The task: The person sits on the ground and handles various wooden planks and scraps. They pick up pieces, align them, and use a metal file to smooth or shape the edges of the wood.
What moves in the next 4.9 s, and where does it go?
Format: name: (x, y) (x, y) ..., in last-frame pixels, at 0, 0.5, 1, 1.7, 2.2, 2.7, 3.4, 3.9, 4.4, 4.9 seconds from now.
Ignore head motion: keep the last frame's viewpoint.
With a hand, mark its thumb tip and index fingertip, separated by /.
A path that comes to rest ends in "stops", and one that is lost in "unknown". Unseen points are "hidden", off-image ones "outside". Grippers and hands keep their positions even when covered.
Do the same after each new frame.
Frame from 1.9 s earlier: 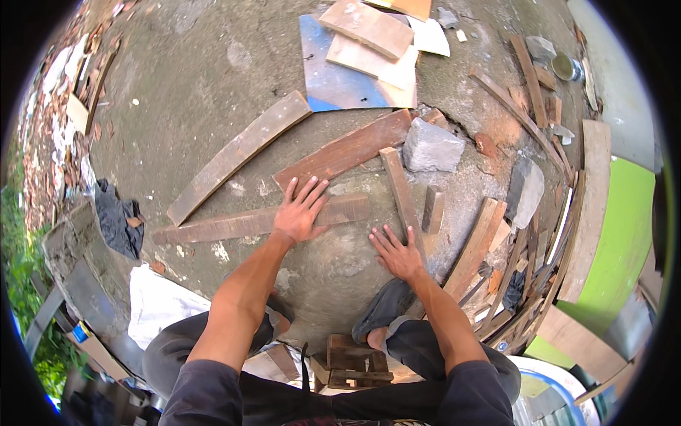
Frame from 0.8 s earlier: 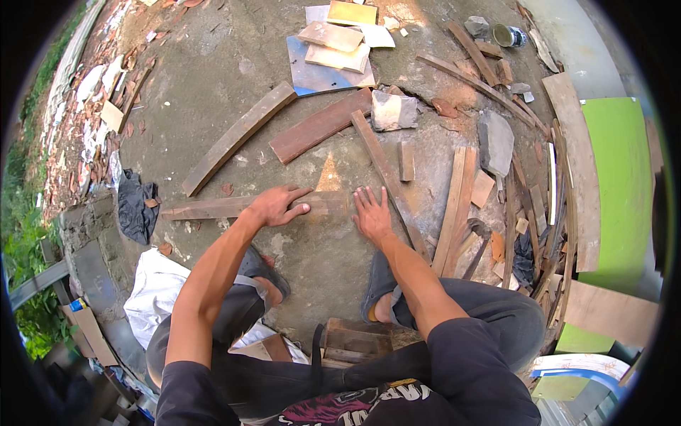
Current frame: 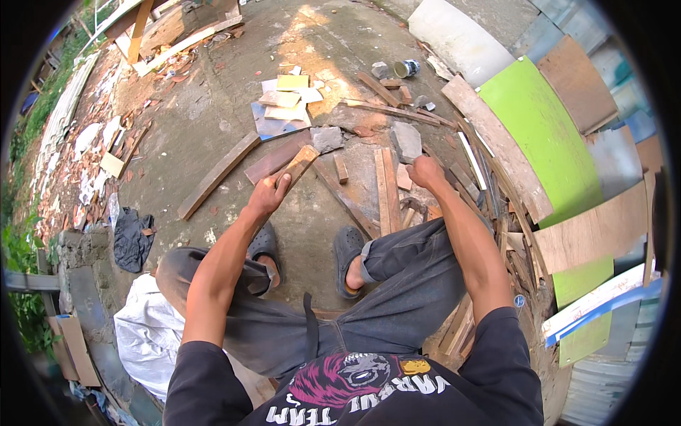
long dark brown plank: (266, 196) (274, 200) (269, 206) (271, 216) (265, 217) (272, 213) (274, 223) (276, 225) (289, 220) (283, 238)
light orange-tan plank: (387, 192) (387, 201) (409, 202) (405, 201) (393, 208) (326, 225) stops
narrow grey-brown plank: (343, 198) (343, 198) (334, 190) (308, 155) stops
left hand: (288, 176)/(286, 173) (301, 180)/(298, 182) (300, 189)/(293, 192) (303, 204)/(300, 199) (297, 195)/(293, 193) (307, 202)/(302, 198) (319, 209)/(311, 207) (308, 223)/(310, 208) (314, 227)/(315, 197) (319, 239)/(317, 224)
right hand: (410, 169)/(416, 169) (385, 214)/(389, 210) (357, 242)/(365, 235) (395, 229)/(420, 221) (391, 231)/(404, 222) (332, 248)/(340, 238) (328, 268)/(345, 257) (343, 254)/(357, 249) (435, 238)/(444, 237) (409, 268)/(417, 270)

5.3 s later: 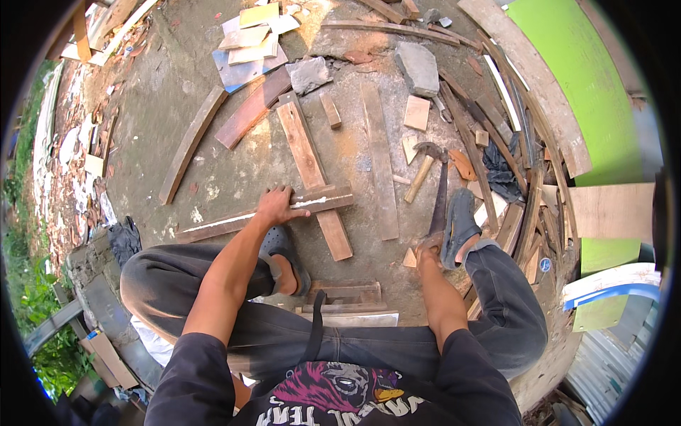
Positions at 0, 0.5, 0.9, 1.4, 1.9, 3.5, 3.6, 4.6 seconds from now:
long dark brown plank: (264, 216) (260, 211) (276, 203) (288, 197) (272, 204) (273, 202) stops
hand saw with wooden handle: (438, 213) (435, 208) (447, 204) (456, 209) (360, 208) (337, 229) (334, 221) (334, 229)
left hand: (308, 217)/(290, 196) (305, 202)/(294, 184) (323, 203)/(305, 183) (331, 197)/(309, 174) (325, 192)/(310, 171) (323, 172)/(313, 164) (322, 171)/(312, 164) (321, 167)/(308, 162)
right hand: (426, 250)/(437, 263) (414, 246)/(411, 248) (441, 239)/(453, 248) (500, 264)/(482, 263) (394, 248)/(393, 250) (341, 261)/(357, 252) (340, 262)/(356, 252) (335, 275)/(347, 245)

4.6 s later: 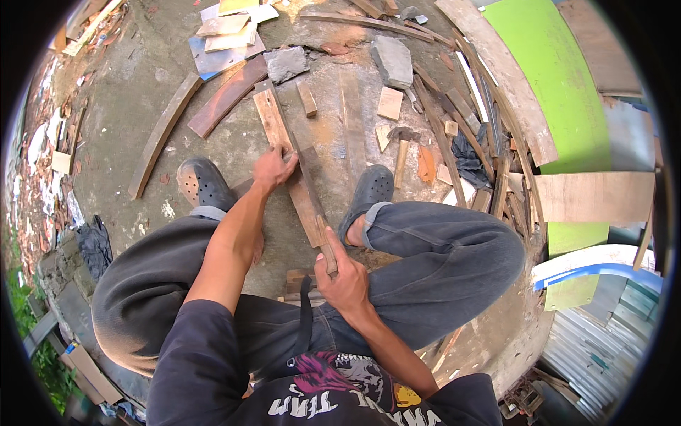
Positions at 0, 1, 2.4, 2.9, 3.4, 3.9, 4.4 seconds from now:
hand saw with wooden handle: (317, 213) (313, 194) (312, 189) (310, 187) (313, 193) (353, 206) (370, 151)
left hand: (295, 155)/(282, 151) (293, 157)/(277, 152) (293, 156)/(279, 152) (292, 157)/(287, 151) (292, 157)/(288, 151) (304, 155)/(293, 151) (277, 162)/(277, 162)
right hand: (321, 259)/(331, 228) (315, 240)/(326, 213) (315, 230)/(323, 204) (309, 227)/(317, 200) (313, 236)/(319, 208) (367, 239)/(372, 218) (390, 182)/(403, 154)

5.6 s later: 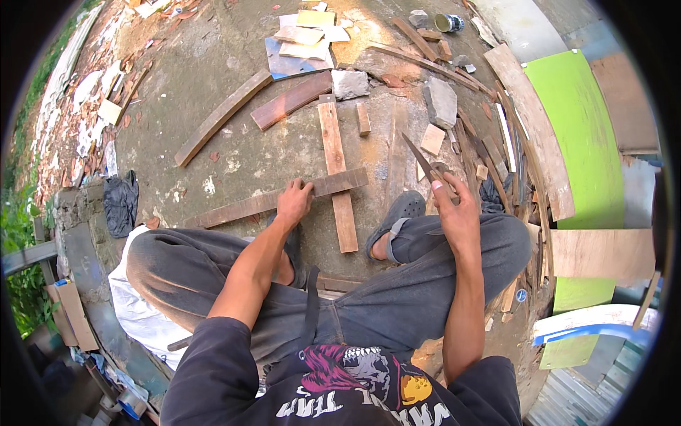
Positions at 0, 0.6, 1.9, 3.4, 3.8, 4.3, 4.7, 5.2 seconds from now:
long dark brown plank: (277, 199) (277, 200) (282, 198) hidden hidden (251, 209) stops
hand saw with wooden handle: (428, 170) (396, 158) (373, 159) stops
thick brown wooden beam: (220, 116) (220, 116) (265, 140) (337, 109) (361, 102) (357, 141) (392, 152) (394, 157)
left hand: (311, 199)/(309, 187) (288, 152)/(281, 145) (284, 133)/(272, 133) (354, 167)/(355, 153) (394, 157)/(400, 140) (377, 121)/(308, 36) (471, 138)/(439, 72) (469, 147)/(442, 72)
right hand: (433, 184)/(443, 179) (388, 184)/(395, 165) (350, 189)/(350, 199) (341, 183)/(355, 171) (354, 180)/(365, 170) (352, 180)/(362, 170) (355, 181)/(365, 176) (355, 182)/(365, 178)

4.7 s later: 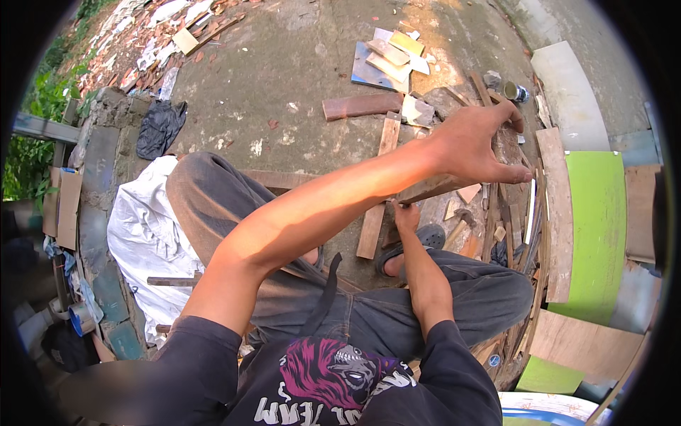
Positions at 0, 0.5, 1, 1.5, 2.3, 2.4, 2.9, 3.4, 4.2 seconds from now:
long dark brown plank: (298, 182) (298, 182) (298, 182) (298, 182) (315, 184) (316, 185) (321, 190) (315, 194) (323, 185)
hand saw with wooden handle: (417, 186) (417, 186) (417, 186) (417, 186) (417, 186) (417, 186) (415, 187) (413, 193) (481, 200)
thick brown wooden beam: (442, 183) (442, 188) (435, 148) (380, 144) (303, 107) (289, 109) (268, 98) stops
left hand: (521, 182)/(513, 129) (518, 187)/(516, 130) (494, 183)/(488, 107) (446, 182)/(444, 130) (256, 68)/(251, 91) (236, 90)/(238, 113) (299, 128)/(285, 127) (346, 188)/(342, 170) (370, 200)/(379, 178)
right hand: (392, 200)/(402, 200) (392, 201)/(401, 201) (385, 198)/(398, 194) (380, 195)/(397, 191) (383, 194)/(400, 195) (385, 196)/(401, 197) (400, 208)/(407, 214) (396, 232)/(408, 232) (486, 241)/(485, 227)

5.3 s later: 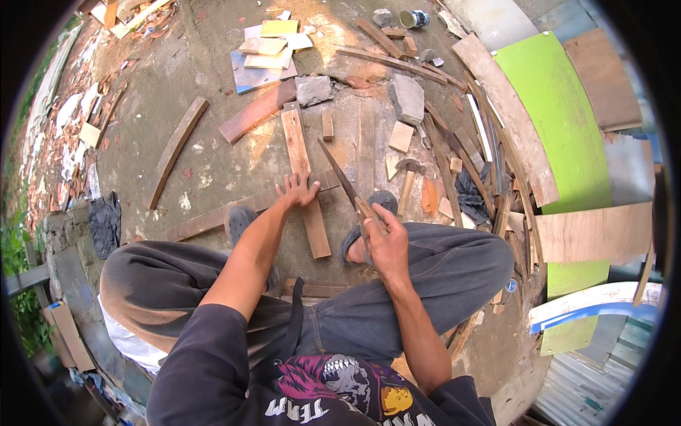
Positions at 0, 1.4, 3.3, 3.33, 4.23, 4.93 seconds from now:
long dark brown plank: (253, 206) (270, 202) stops
hand saw with wooden handle: (349, 192) (339, 212) (337, 189) (340, 197) (332, 179) (333, 181)
right hand: (368, 222)/(372, 211) (344, 258)/(351, 241) (340, 241)/(346, 225) (342, 246)/(349, 229) (336, 222)/(341, 207) (336, 225)/(341, 211)

